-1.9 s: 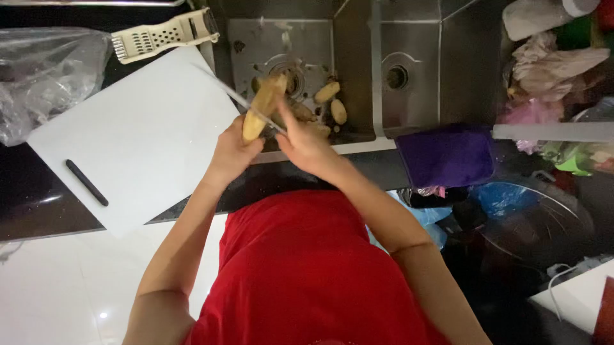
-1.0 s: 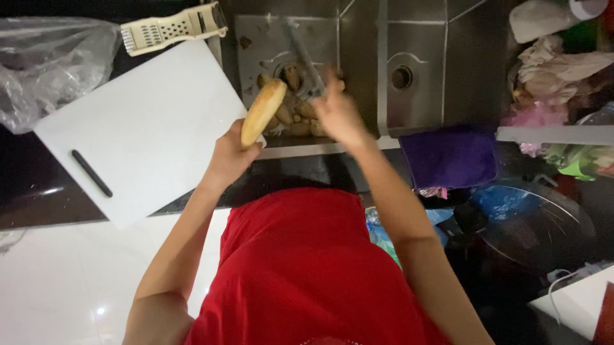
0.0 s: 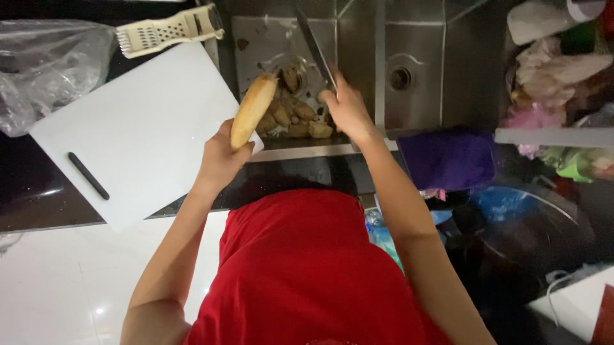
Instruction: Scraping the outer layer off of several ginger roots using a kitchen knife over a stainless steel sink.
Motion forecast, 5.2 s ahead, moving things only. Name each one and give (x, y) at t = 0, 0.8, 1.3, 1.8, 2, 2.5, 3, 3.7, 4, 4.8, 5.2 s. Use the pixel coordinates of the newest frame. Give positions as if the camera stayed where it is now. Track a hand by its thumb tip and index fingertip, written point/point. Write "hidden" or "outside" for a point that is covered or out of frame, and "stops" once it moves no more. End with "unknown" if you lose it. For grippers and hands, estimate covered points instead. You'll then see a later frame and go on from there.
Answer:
long pale yellow ginger root: (253, 111) (263, 119) (264, 111) (266, 113) (266, 121) (262, 117) (265, 119) (261, 121) (261, 110) (264, 111) (265, 105)
large steel kitchen knife: (319, 55) (273, 83) (250, 106) (256, 97) (307, 58) (303, 64) (292, 72) (273, 86) (293, 82) (238, 109) (243, 95)
left hand: (251, 144)/(240, 121) (258, 147)/(252, 130) (255, 138)/(248, 123) (255, 139)/(248, 123) (257, 145)/(252, 127) (259, 146)/(257, 132) (264, 151)/(264, 140) (257, 146)/(253, 133) (252, 141)/(245, 124) (253, 145)/(242, 127) (252, 138)/(244, 117)
right hand: (321, 98)/(327, 85) (289, 121)/(309, 78) (276, 140)/(294, 80) (289, 123)/(292, 89) (320, 91)/(313, 87) (320, 95)/(315, 114) (318, 103)/(320, 132) (303, 109)/(287, 99) (310, 100)/(314, 110) (297, 113)/(299, 105) (285, 119)/(292, 100)

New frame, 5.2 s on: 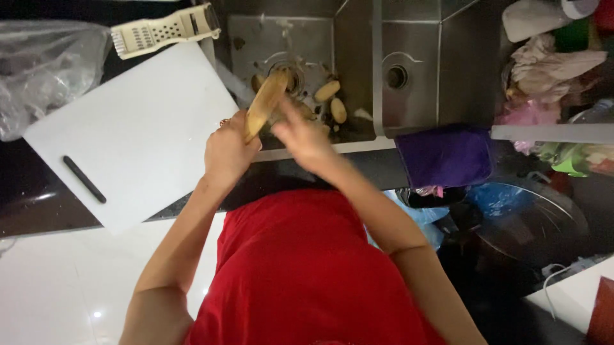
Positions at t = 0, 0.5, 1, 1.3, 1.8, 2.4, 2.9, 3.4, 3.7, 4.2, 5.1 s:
long pale yellow ginger root: (266, 103) (270, 102) (258, 114) (259, 108) (259, 116) (259, 118) (260, 117) (258, 108) (273, 108) (259, 111) (249, 108)
large steel kitchen knife: (244, 93) (250, 91) (310, 76) (260, 84) (264, 80) (272, 69) (288, 62) (266, 66) (247, 106) (243, 104) (250, 91)
right hand: (286, 118)/(294, 99) (286, 125)/(290, 114) (323, 96)/(323, 103) (286, 117)/(288, 111) (288, 109)/(295, 79) (300, 103)/(290, 84) (316, 102)/(315, 129) (296, 110)/(298, 87) (281, 137)/(279, 93) (281, 133)/(279, 96) (280, 119)/(278, 96)

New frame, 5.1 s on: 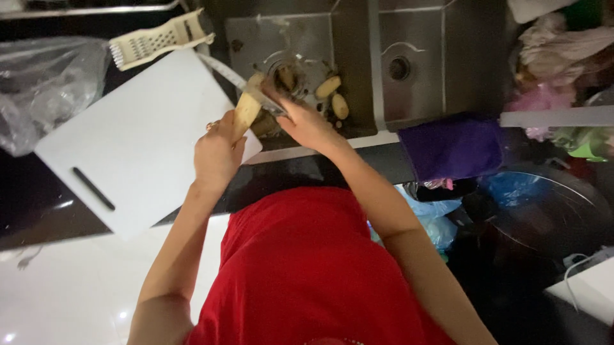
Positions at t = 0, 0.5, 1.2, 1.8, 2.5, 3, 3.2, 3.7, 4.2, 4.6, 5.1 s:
long pale yellow ginger root: (248, 106) (252, 102) (259, 112) (256, 107) (257, 110) (255, 112) (254, 109) (252, 115) (255, 116) (259, 113) (261, 113)
large steel kitchen knife: (249, 89) (233, 105) (303, 48) (299, 53) (261, 68) (293, 54) (244, 85) (250, 83) (264, 67) (259, 71) (292, 62)
left hand: (244, 139)/(232, 112) (238, 134)/(228, 107) (235, 141)/(234, 110) (238, 138)/(232, 107) (254, 137)/(242, 97) (248, 140)/(238, 108) (246, 136)/(237, 107) (245, 139)/(237, 108) (254, 139)/(245, 114) (252, 139)/(245, 113) (245, 135)/(238, 110)
right hand: (280, 117)/(278, 93) (270, 136)/(272, 83) (310, 97)/(307, 76) (308, 102)/(307, 85) (285, 117)/(289, 72) (301, 95)/(303, 87) (274, 114)/(278, 85) (271, 115)/(269, 78) (286, 108)/(287, 89) (294, 111)/(294, 100) (299, 102)/(304, 75)

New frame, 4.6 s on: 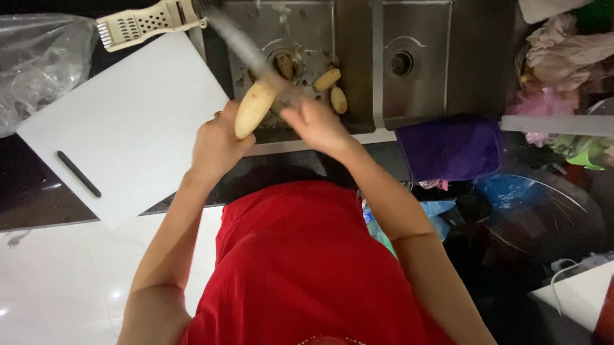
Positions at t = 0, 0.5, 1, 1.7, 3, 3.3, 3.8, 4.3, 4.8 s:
long pale yellow ginger root: (255, 107) (258, 107) (254, 104) (228, 68) (254, 103) (257, 98) (251, 105) (261, 101) (264, 112)
large steel kitchen knife: (256, 63) (290, 55) (295, 50) (313, 59) (295, 57) (259, 79) (321, 39) (319, 32) (319, 40)
left hand: (248, 133)/(241, 107) (241, 129)/(234, 103) (238, 125)/(228, 100) (246, 74)/(234, 59) (260, 137)/(250, 108) (256, 134)/(250, 108) (247, 142)/(243, 116) (254, 138)/(245, 104) (253, 148)/(254, 116)
right hand: (291, 106)/(291, 95) (296, 97)/(302, 69) (306, 97)/(313, 75) (304, 103)/(299, 92) (306, 103)/(314, 48) (295, 109)/(287, 60) (323, 85)/(322, 72) (332, 68)/(335, 53) (325, 77)/(328, 57)

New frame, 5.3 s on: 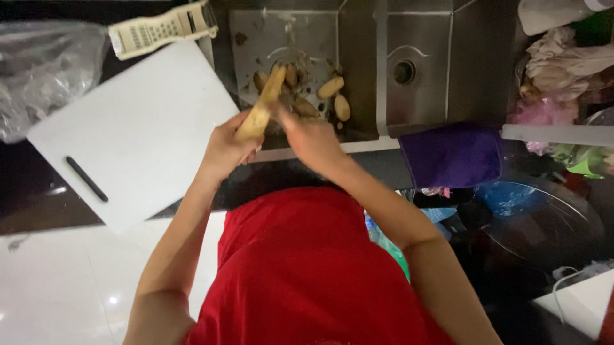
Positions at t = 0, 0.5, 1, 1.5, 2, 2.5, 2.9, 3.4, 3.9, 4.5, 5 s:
large steel kitchen knife: (257, 101) (277, 62) (259, 72) (240, 112) (242, 104) (231, 104) (257, 115) (228, 111) (242, 110) (249, 115) (252, 118)
left hand: (260, 141)/(257, 113) (259, 139)/(257, 113) (256, 147)/(256, 120) (253, 141)/(250, 112) (250, 140)/(242, 115) (254, 138)/(241, 114) (254, 147)/(249, 116) (256, 144)/(250, 126) (255, 144)/(249, 119) (250, 149)/(245, 121) (249, 150)/(248, 122)
right hand: (292, 120)/(286, 103) (299, 105)/(301, 93) (303, 108)/(312, 95) (281, 135)/(281, 98) (274, 135)/(271, 99) (269, 143)/(265, 97) (278, 148)/(285, 86) (274, 136)/(275, 92) (293, 123)/(299, 77) (272, 148)/(264, 108) (273, 145)/(267, 101)

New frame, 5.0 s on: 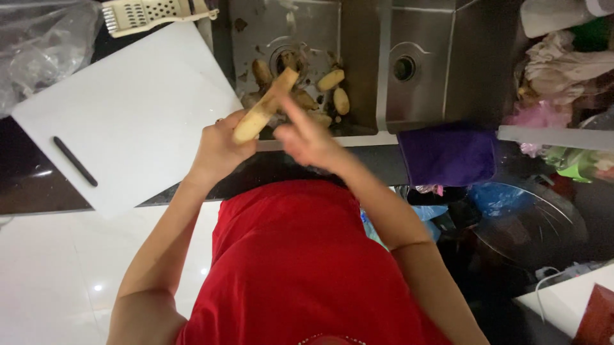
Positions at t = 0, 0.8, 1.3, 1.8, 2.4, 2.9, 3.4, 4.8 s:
long pale yellow ginger root: (266, 106) (252, 105) (259, 110) (256, 109) (291, 75) (273, 77) (269, 89) (270, 86)
large steel kitchen knife: (257, 107) (314, 59) (287, 59) (300, 74) (338, 113) (265, 73) (285, 39) (252, 70)
left hand: (253, 141)/(252, 111) (245, 144)/(246, 117) (247, 148)/(251, 114) (248, 145)/(250, 116) (293, 112)/(281, 89) (277, 116)/(266, 88) (266, 127)/(264, 96) (268, 122)/(255, 89)
right hand: (278, 137)/(274, 90) (325, 94)/(319, 93) (317, 96)/(311, 104) (305, 94)/(311, 90) (335, 145)/(328, 131) (290, 116)/(287, 90) (306, 84)/(314, 98) (299, 105)/(304, 119)

